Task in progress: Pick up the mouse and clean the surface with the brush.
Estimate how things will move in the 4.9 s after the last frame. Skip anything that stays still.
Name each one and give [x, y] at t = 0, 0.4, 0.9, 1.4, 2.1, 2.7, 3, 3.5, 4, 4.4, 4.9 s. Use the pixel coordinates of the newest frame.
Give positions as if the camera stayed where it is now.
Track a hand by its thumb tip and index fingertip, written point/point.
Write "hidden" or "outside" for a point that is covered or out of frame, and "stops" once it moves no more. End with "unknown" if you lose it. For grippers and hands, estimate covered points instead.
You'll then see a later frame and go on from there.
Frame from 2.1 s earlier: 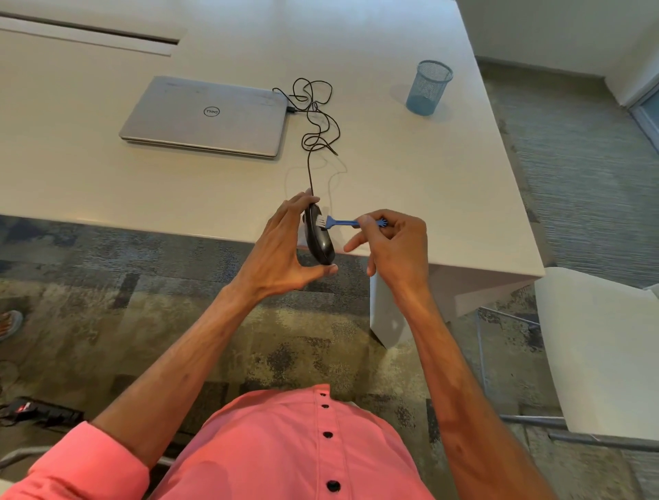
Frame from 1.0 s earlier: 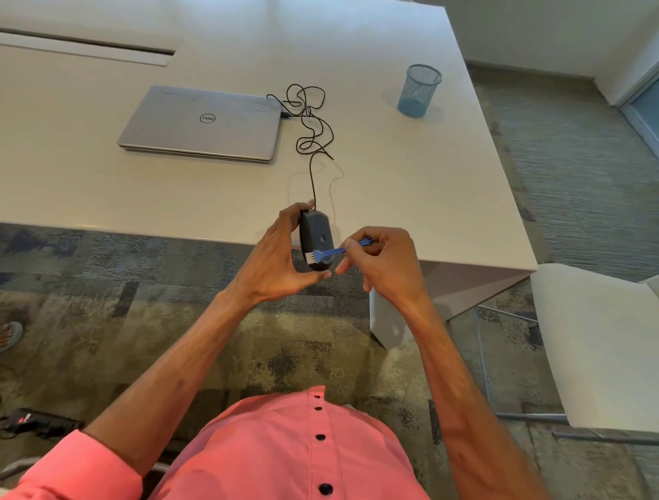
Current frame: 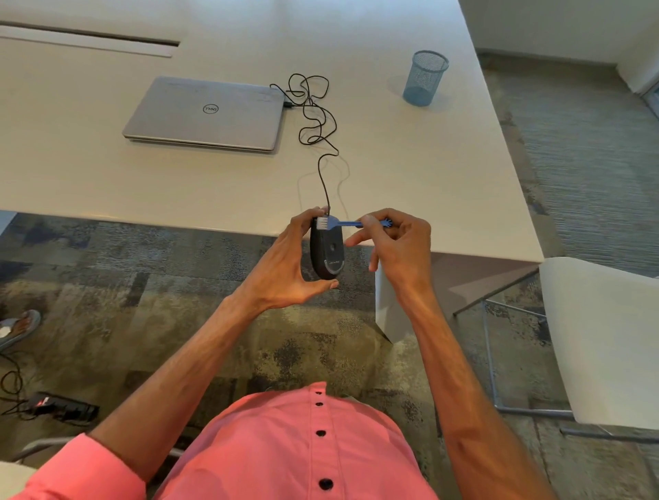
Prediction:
black wired computer mouse: [326, 247] [323, 244] [320, 243] [316, 239] [313, 231] [315, 227] [316, 222] [312, 219] [302, 220] [297, 225] [292, 217]
small blue cleaning brush: [351, 224] [372, 227] [367, 251] [354, 250] [351, 237] [342, 232] [335, 217] [343, 228] [343, 225] [351, 232] [343, 234]
left hand: [337, 284]/[321, 211] [335, 282]/[315, 210] [334, 279]/[314, 208] [332, 276]/[309, 206] [330, 269]/[306, 199] [331, 266]/[307, 196] [333, 260]/[308, 190] [329, 257]/[304, 191] [321, 254]/[292, 194] [317, 256]/[285, 198] [312, 249]/[281, 191]
right hand: [369, 215]/[362, 226] [387, 219]/[378, 230] [378, 237]/[370, 248] [365, 238]/[359, 246] [363, 230]/[357, 235] [355, 222]/[347, 228] [348, 216]/[340, 216] [356, 220]/[350, 228] [361, 219]/[354, 224] [365, 226]/[358, 231] [358, 225]/[352, 232]

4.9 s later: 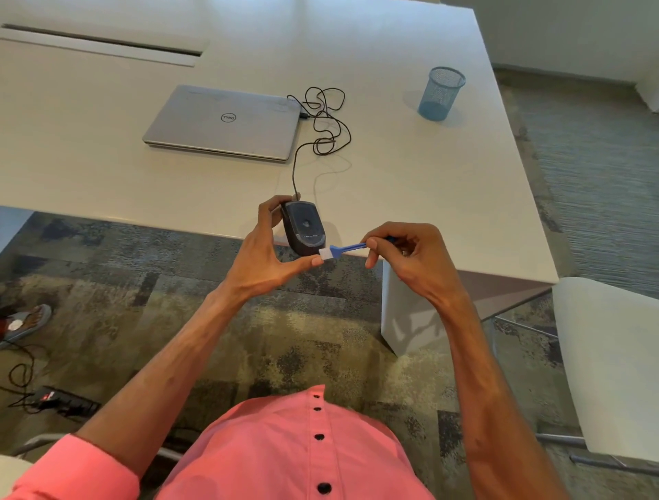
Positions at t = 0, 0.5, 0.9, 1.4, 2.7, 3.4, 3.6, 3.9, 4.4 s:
black wired computer mouse: [304, 228] [309, 231] [316, 237] [314, 236] [306, 223] [298, 223] [301, 223] [303, 225] [310, 223]
small blue cleaning brush: [354, 247] [357, 238] [354, 219] [350, 215] [345, 236] [331, 242] [331, 241] [342, 223] [341, 193]
left hand: [323, 261]/[294, 201] [326, 265]/[298, 200] [332, 274]/[308, 204] [329, 272]/[305, 201] [324, 258]/[299, 192] [315, 257]/[289, 185] [316, 258]/[286, 185] [318, 261]/[299, 194] [321, 255]/[298, 185]
right hand: [370, 239]/[364, 245] [372, 229]/[364, 236] [366, 218]/[359, 223] [363, 210]/[355, 216] [355, 231]/[347, 236] [348, 232]/[340, 238] [349, 232]/[342, 238] [361, 217]/[354, 225] [358, 203]/[347, 220]

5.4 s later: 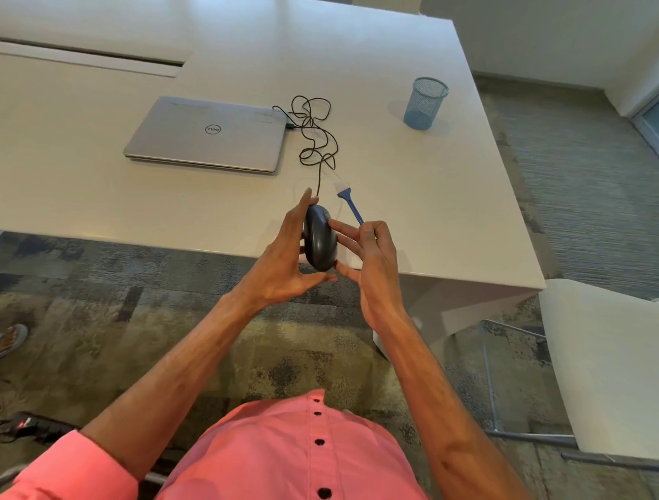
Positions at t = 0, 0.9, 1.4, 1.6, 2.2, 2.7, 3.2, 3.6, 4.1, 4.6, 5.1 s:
black wired computer mouse: [319, 237] [328, 237] [326, 238] [327, 241] [324, 238] [318, 236] [326, 237] [332, 241] [332, 243] [330, 241] [325, 234]
small blue cleaning brush: [353, 208] [360, 211] [365, 211] [354, 222] [357, 219] [362, 237] [371, 247] [361, 244] [356, 264] [344, 238] [339, 214]
left hand: [339, 274]/[308, 190] [341, 279]/[316, 202] [340, 277]/[320, 202] [340, 280]/[323, 203] [339, 277]/[318, 202] [336, 275]/[311, 201] [342, 276]/[316, 204] [348, 276]/[321, 201] [348, 272]/[322, 204] [342, 270]/[320, 199] [336, 265]/[314, 194]
right hand: [367, 222]/[356, 235] [372, 226]/[362, 239] [386, 214]/[379, 213] [371, 224]/[361, 218] [373, 220]/[363, 219] [376, 234]/[366, 238] [384, 243]/[376, 249] [376, 240]/[368, 242] [367, 249]/[359, 254] [359, 235]/[349, 235] [353, 214]/[345, 210]

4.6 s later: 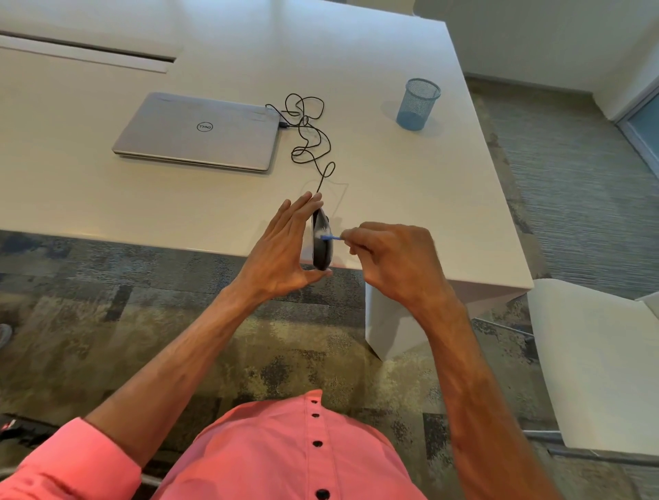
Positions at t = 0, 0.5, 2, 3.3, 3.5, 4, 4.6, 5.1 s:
black wired computer mouse: [322, 240] [317, 233] [311, 231] [313, 242] [311, 238] [317, 234] stops
small blue cleaning brush: [337, 238] [332, 213] [334, 259] [320, 243] [322, 269] [334, 210] [341, 252] [351, 261]
right hand: [351, 235]/[342, 235] [346, 214]/[338, 210] [350, 251]/[342, 257] [333, 247]/[327, 240] [334, 258]/[332, 267] [358, 217]/[346, 209] [358, 252]/[347, 253] [369, 256]/[360, 262]

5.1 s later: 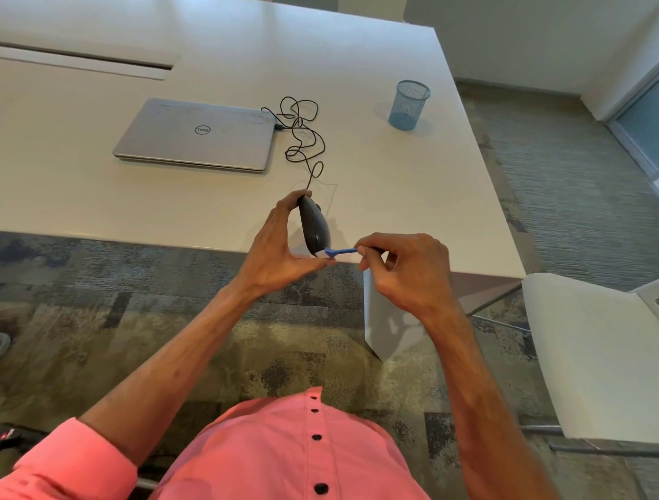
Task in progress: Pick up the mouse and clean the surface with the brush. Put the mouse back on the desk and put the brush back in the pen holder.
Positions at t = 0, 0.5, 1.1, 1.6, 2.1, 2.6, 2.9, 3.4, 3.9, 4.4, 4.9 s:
black wired computer mouse: [314, 226] [317, 232] [323, 239] [349, 232] [353, 203] [339, 162] stops
small blue cleaning brush: [346, 250] [354, 260] [372, 239] [383, 209] [374, 183] [357, 140] [360, 133] [376, 144] [371, 136] [390, 102] [426, 74]
left hand: [334, 261]/[306, 194] [335, 273]/[308, 202] [342, 278]/[315, 204] [371, 268]/[332, 190] [371, 234]/[340, 174] [352, 185]/[331, 141] [349, 183]/[330, 141] [355, 178]/[334, 141] [355, 161]/[337, 130] [366, 95]/[361, 83] [392, 105]/[385, 75]
right hand: [363, 245]/[355, 251] [371, 252]/[365, 260] [387, 232]/[380, 245] [397, 220]/[387, 235] [387, 192]/[377, 200] [371, 146]/[362, 150] [371, 144]/[364, 143] [376, 151]/[375, 146] [372, 132]/[373, 137] [393, 99]/[395, 101] [429, 71]/[432, 72]

